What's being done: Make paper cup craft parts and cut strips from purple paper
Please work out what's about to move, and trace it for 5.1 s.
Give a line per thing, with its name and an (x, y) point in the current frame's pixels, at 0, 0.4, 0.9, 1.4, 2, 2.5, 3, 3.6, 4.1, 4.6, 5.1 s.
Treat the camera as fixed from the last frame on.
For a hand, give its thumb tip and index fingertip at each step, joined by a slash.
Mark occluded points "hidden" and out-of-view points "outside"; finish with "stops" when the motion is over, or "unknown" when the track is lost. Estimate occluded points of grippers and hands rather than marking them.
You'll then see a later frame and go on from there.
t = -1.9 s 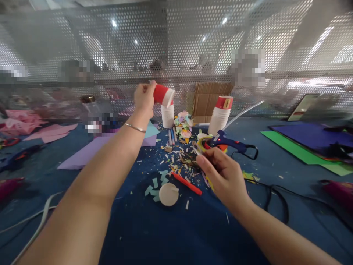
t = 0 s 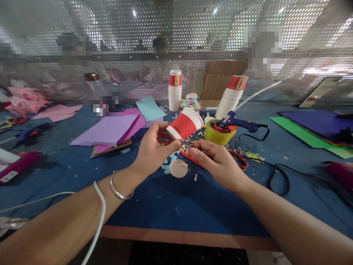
red and white paper cup: (185, 124) (186, 124) (184, 122) (184, 122) (185, 125) (194, 131) (192, 129) (191, 129) (192, 130) (195, 132) (198, 129)
small metal thread snips: (191, 146) (191, 146) (191, 146) (190, 146) (190, 146) (193, 152) stops
left hand: (185, 142)/(172, 130) (186, 144)/(172, 129) (188, 148)/(170, 128) (187, 147)/(169, 126) (188, 149)/(175, 129) (192, 155)/(180, 134) (192, 147)/(178, 132) (193, 146)/(180, 134) (196, 150)/(181, 136) (197, 156)/(184, 138) (191, 144)/(180, 134)
right hand: (188, 148)/(193, 160) (188, 148)/(192, 161) (188, 149)/(192, 162) (189, 149)/(193, 162) (190, 149)/(191, 165) (191, 143)/(192, 162) (194, 139)/(194, 158) (194, 141)/(199, 160) (194, 144)/(201, 164) stops

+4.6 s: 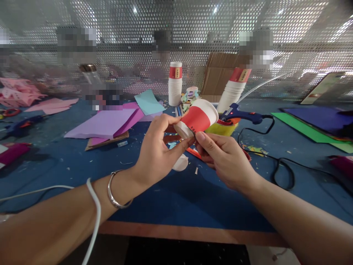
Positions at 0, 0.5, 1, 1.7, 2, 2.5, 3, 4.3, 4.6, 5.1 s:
left hand: (198, 145)/(184, 126) (192, 130)/(180, 122) (197, 139)/(184, 131) (197, 146)/(185, 128) (200, 147)/(182, 125) (187, 129)/(177, 120) (197, 149)/(184, 128) (192, 144)/(181, 124) (193, 143)/(181, 126) (194, 146)/(186, 124)

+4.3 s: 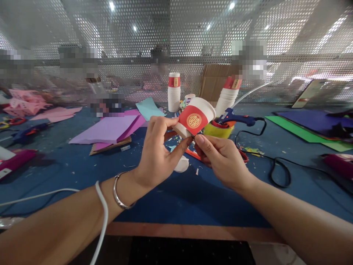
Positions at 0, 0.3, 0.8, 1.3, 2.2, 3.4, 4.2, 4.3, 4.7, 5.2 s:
left hand: (192, 144)/(182, 126) (193, 144)/(182, 128) (194, 146)/(186, 126) (193, 133)/(186, 121) (193, 136)/(186, 128) (189, 131)/(185, 127) (198, 142)/(186, 130) (198, 145)/(186, 130) (197, 148)/(185, 126) (195, 134)/(184, 126)

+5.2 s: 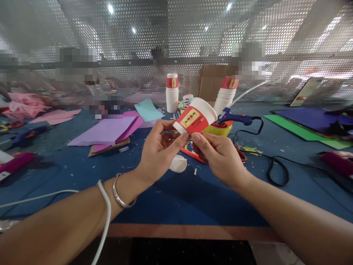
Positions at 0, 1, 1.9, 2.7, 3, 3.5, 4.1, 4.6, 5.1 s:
red and white paper cup: (195, 118) (194, 120) (192, 116) (195, 116) (194, 116) (204, 103) (206, 125) (207, 140) (208, 123)
small metal thread snips: (192, 141) (193, 143) (192, 140) (192, 140) (192, 141) (190, 133) (204, 125) (217, 118) (233, 109)
white paper cup base: hidden hidden hidden hidden hidden (181, 160) (211, 180) (195, 172) (195, 172)
left hand: (191, 135)/(181, 127) (193, 142)/(181, 126) (189, 134)/(180, 124) (189, 135)/(179, 125) (187, 133)/(179, 126) (196, 152)/(199, 145) (219, 193)/(214, 176) (195, 150)/(198, 137) (200, 130)/(197, 129)
right hand: (191, 133)/(202, 155) (190, 133)/(200, 154) (191, 133)/(200, 154) (191, 132)/(200, 154) (189, 135)/(199, 155) (191, 132)/(200, 153) (198, 123)/(200, 144) (222, 113)/(213, 132) (236, 105)/(223, 124)

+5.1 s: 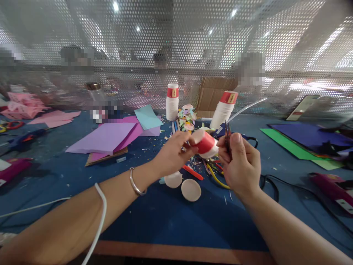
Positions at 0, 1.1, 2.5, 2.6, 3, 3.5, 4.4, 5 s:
red and white paper cup: (205, 144) (209, 137) (227, 85) (230, 87) (233, 95) (227, 105) stops
small metal thread snips: (228, 136) (233, 137) (232, 137) (231, 137) (229, 138) (232, 137) (192, 163) (193, 161)
white paper cup base: (173, 180) (173, 180) (173, 180) (173, 180) (173, 180) (173, 180) (175, 179) (178, 168)
left hand: (197, 149)/(194, 147) (199, 139)/(198, 132) (217, 81)/(227, 78) (224, 81)/(233, 80) (231, 86)/(237, 89) (211, 106)/(220, 106) (173, 168)/(173, 169) (179, 161)/(177, 159)
right hand: (232, 134)/(219, 147) (217, 136)/(224, 148) (220, 135)/(223, 147) (219, 135)/(222, 147) (218, 136)/(221, 148) (220, 135)/(223, 146) (184, 166)/(191, 171) (185, 164)/(191, 168)

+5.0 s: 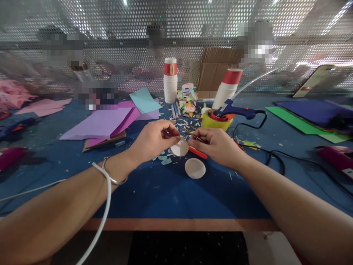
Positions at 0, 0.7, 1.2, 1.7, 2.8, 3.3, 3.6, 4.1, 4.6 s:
small metal thread snips: (195, 138) (201, 131) (197, 143) (199, 137) (196, 127) (196, 129) stops
white paper cup base: (179, 147) (181, 133) (169, 119) (177, 128) (186, 138) (184, 139) stops
left hand: (180, 140)/(177, 138) (180, 135)/(183, 120) (169, 118)/(165, 117) (183, 132)/(178, 120) (191, 140)/(192, 135) (188, 135)/(191, 135) (186, 133)/(193, 132) (186, 133)/(192, 134) (187, 135)/(190, 134)
right hand: (187, 143)/(193, 147) (194, 135)/(199, 137) (197, 149)/(200, 151) (195, 143)/(201, 145) (192, 132)/(202, 141) (192, 133)/(204, 143) (190, 135)/(204, 143) (192, 134)/(205, 144) (193, 134)/(202, 145)

